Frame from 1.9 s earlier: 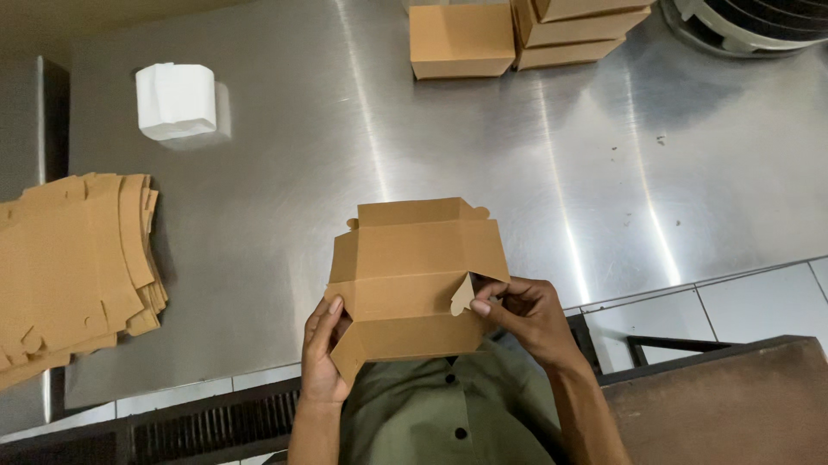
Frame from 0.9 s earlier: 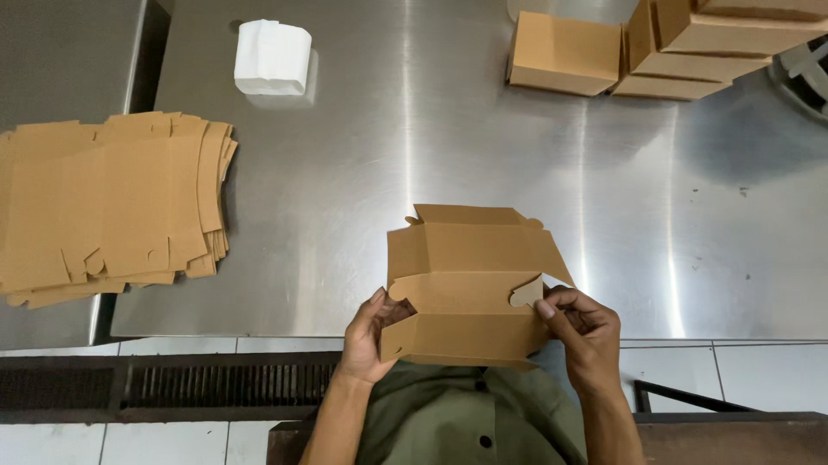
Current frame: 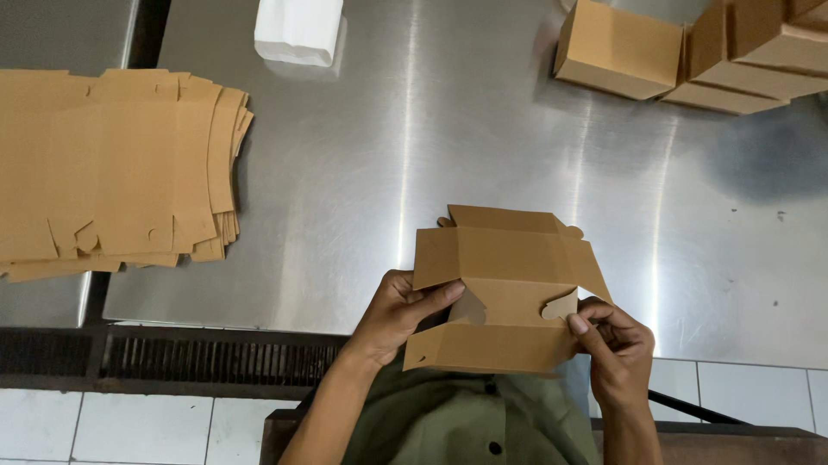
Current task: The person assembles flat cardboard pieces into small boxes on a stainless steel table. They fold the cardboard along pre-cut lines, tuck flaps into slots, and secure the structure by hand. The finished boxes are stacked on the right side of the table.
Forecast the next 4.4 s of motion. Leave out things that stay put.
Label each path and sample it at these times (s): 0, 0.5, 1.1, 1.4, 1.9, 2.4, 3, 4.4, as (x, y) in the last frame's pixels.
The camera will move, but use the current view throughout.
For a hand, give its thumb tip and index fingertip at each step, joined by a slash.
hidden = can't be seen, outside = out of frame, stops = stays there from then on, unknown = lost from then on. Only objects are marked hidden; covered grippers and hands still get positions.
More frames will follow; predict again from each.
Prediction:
brown cardboard box blank: (508, 288) (511, 288) (513, 288) (515, 289) (522, 285) (527, 286) (528, 298) (520, 290)
left hand: (457, 291)/(468, 273) (464, 300)/(472, 288) (464, 308)/(469, 280) (468, 308)/(468, 276) (473, 306)/(474, 285) (479, 299)/(482, 290) (451, 306)/(483, 294) (472, 293)/(474, 284)
right hand: (575, 320)/(576, 325) (579, 316)/(579, 323) (585, 309)/(582, 318) (586, 308)/(583, 316) (593, 304)/(587, 310) (588, 306)/(583, 314) (590, 316)/(587, 328) (585, 311)/(576, 311)

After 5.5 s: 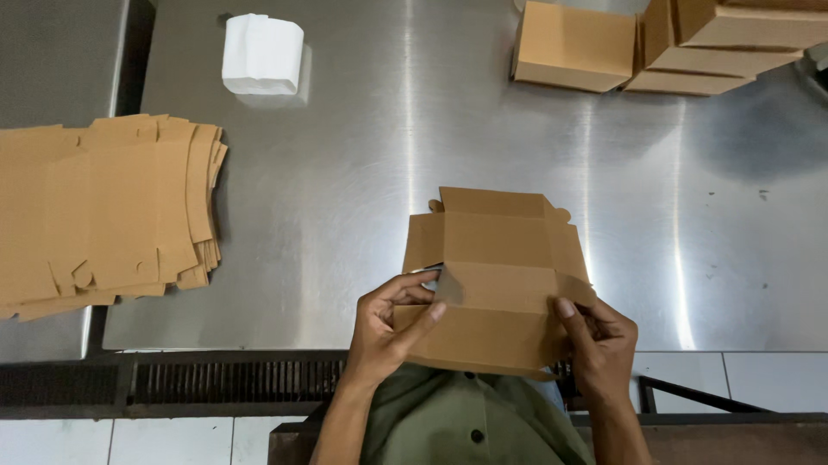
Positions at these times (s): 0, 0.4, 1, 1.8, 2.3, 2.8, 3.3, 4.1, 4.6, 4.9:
brown cardboard box blank: (495, 282) (515, 289) (501, 318) hidden (502, 312) (405, 245) (406, 228) (427, 231) (434, 234) (434, 222)
left hand: (443, 308)/(440, 276) (444, 317)/(440, 285) (402, 305)/(428, 297) outside unknown
right hand: (563, 305)/(555, 301) (588, 301)/(567, 308) (563, 345)/(552, 339) (572, 331)/(556, 309) (464, 358)/(456, 360) (485, 258)/(474, 254) (515, 276)/(503, 266) (482, 281)/(475, 263) (497, 272)/(508, 235) (492, 250)/(485, 246)

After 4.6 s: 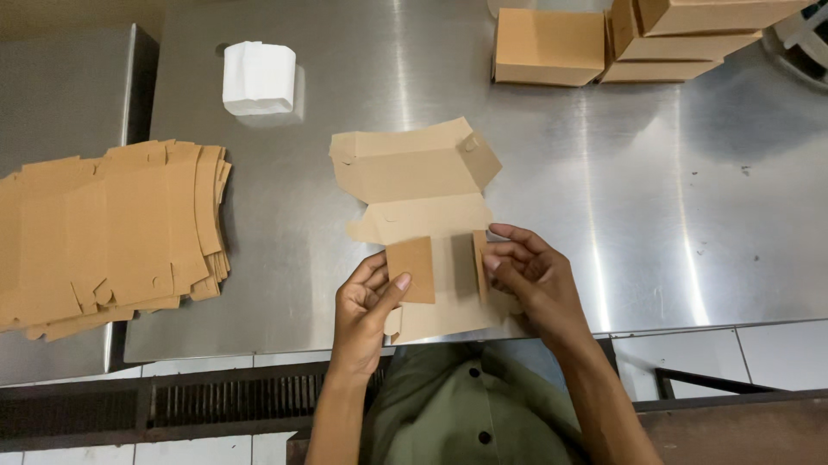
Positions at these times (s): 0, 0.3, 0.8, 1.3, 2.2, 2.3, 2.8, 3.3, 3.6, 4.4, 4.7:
brown cardboard box blank: (423, 226) (423, 215) (446, 207) (442, 208) (439, 196) (433, 192) (444, 195) (438, 192) (431, 201) (435, 211) (438, 218)
left hand: (405, 278)/(399, 250) (403, 261)/(395, 239) (401, 254)/(417, 249) (398, 250)/(415, 246) (413, 249)/(418, 240) (407, 246)/(413, 237) (404, 248)/(401, 225) (395, 244)/(391, 225) (387, 243)/(393, 233) (398, 243)/(400, 240) (403, 247)/(403, 247)
right hand: (487, 259)/(497, 225) (482, 239)/(476, 237) (496, 235)/(496, 230) (493, 229)/(492, 226) (506, 216)/(499, 218) (501, 222)/(495, 220) (497, 228)/(495, 225) (489, 244)/(486, 221) (489, 248)/(484, 223) (499, 231)/(499, 234) (502, 228)/(500, 232)

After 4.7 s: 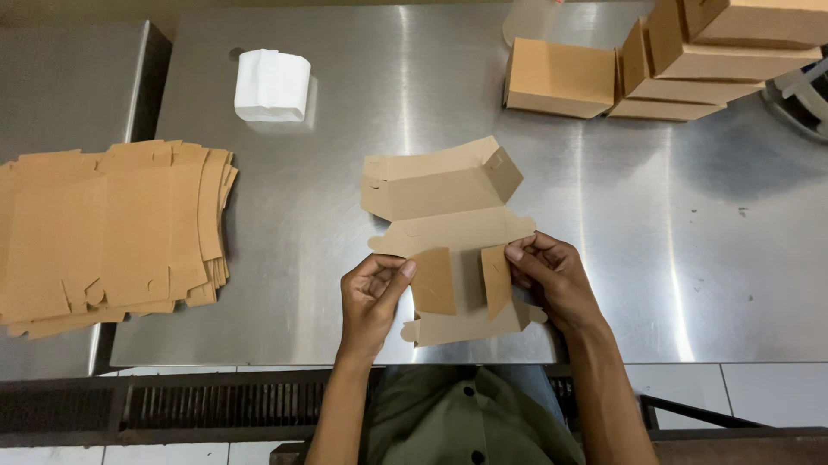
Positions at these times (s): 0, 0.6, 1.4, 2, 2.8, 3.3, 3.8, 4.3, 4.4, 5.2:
brown cardboard box blank: (449, 239) (450, 239) (461, 230) (450, 220) (428, 230) (414, 250) (437, 267) (426, 245) (432, 245) (443, 250)
left hand: (410, 264)/(410, 264) (412, 265)/(413, 264) (427, 278)/(427, 274) (441, 300)/(420, 251) (370, 278)/(391, 275) (349, 289)/(364, 274) (364, 287)/(370, 290) (373, 284)/(386, 272) (379, 285)/(392, 279) (396, 293)/(407, 278)
right hand: (509, 252)/(506, 255) (512, 251)/(508, 255) (518, 241)/(515, 247) (503, 255)/(503, 255) (513, 262)/(496, 247) (488, 275)/(464, 265) (455, 309)/(440, 289) (512, 291)/(516, 269) (552, 277)/(548, 253) (492, 278)/(497, 267)

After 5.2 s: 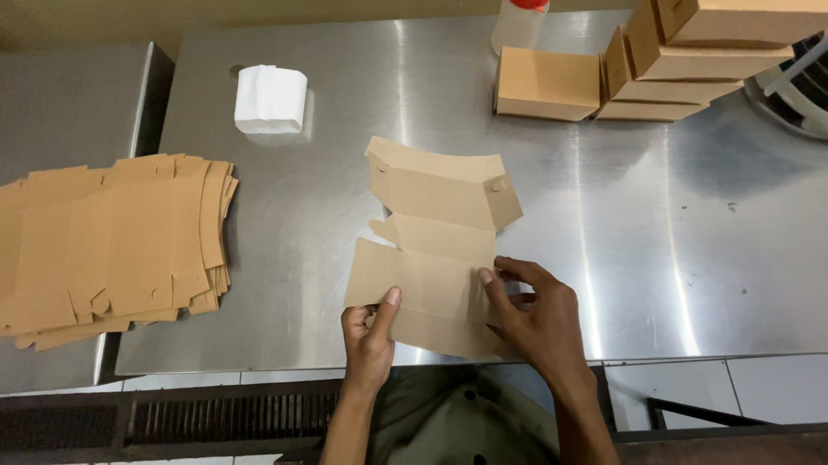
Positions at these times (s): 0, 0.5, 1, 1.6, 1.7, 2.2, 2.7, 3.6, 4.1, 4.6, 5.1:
brown cardboard box blank: (437, 251) (422, 257) (436, 252) (446, 262) (442, 265) (444, 276) (433, 273) (429, 262) (448, 241) (444, 241) (490, 189)
left hand: (393, 294)/(403, 280) (388, 317)/(394, 302) (354, 293)/(304, 269) (392, 290)/(381, 266) (391, 288)/(388, 269) (406, 296)/(407, 306) (393, 290)/(397, 301) (397, 292)/(397, 302) (408, 296)/(410, 290) (396, 292)/(399, 284) (414, 326)/(418, 254)
right hand: (484, 275)/(491, 266) (483, 289)/(473, 282) (480, 291)/(493, 323) (481, 301)/(477, 325) (481, 303)/(474, 320) (492, 287)/(487, 295) (484, 297)/(483, 304) (489, 301)/(488, 308) (505, 281)/(503, 290) (497, 289)/(495, 298) (453, 321)/(460, 321)

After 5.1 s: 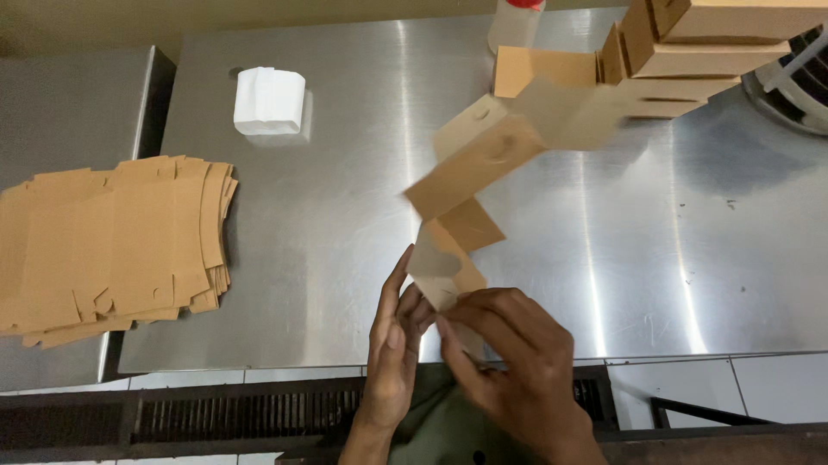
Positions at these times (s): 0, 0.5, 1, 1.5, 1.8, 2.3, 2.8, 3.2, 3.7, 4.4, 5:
brown cardboard box blank: (476, 187) (394, 265) (416, 261) (405, 261) (404, 280) (405, 279) (399, 279) (394, 270) (394, 265) (423, 233) (448, 239)
left hand: (402, 324)/(409, 253) (388, 300)/(396, 278) (393, 304)/(406, 301) (467, 281)/(460, 288) (451, 275)/(452, 278) (456, 279)/(461, 276) (447, 279)/(456, 264) (442, 271)/(452, 261) (443, 268)/(450, 262) (480, 213)/(475, 213) (479, 159)/(475, 162)
right hand: (440, 318)/(447, 318) (491, 324)/(478, 327) (470, 267)/(468, 273) (460, 284)/(457, 289) (457, 299)/(455, 300) (460, 291)/(455, 292) (458, 289)/(456, 290) (451, 289)/(449, 287) (454, 290)/(452, 285) (551, 270)/(537, 225) (523, 271)/(509, 251)

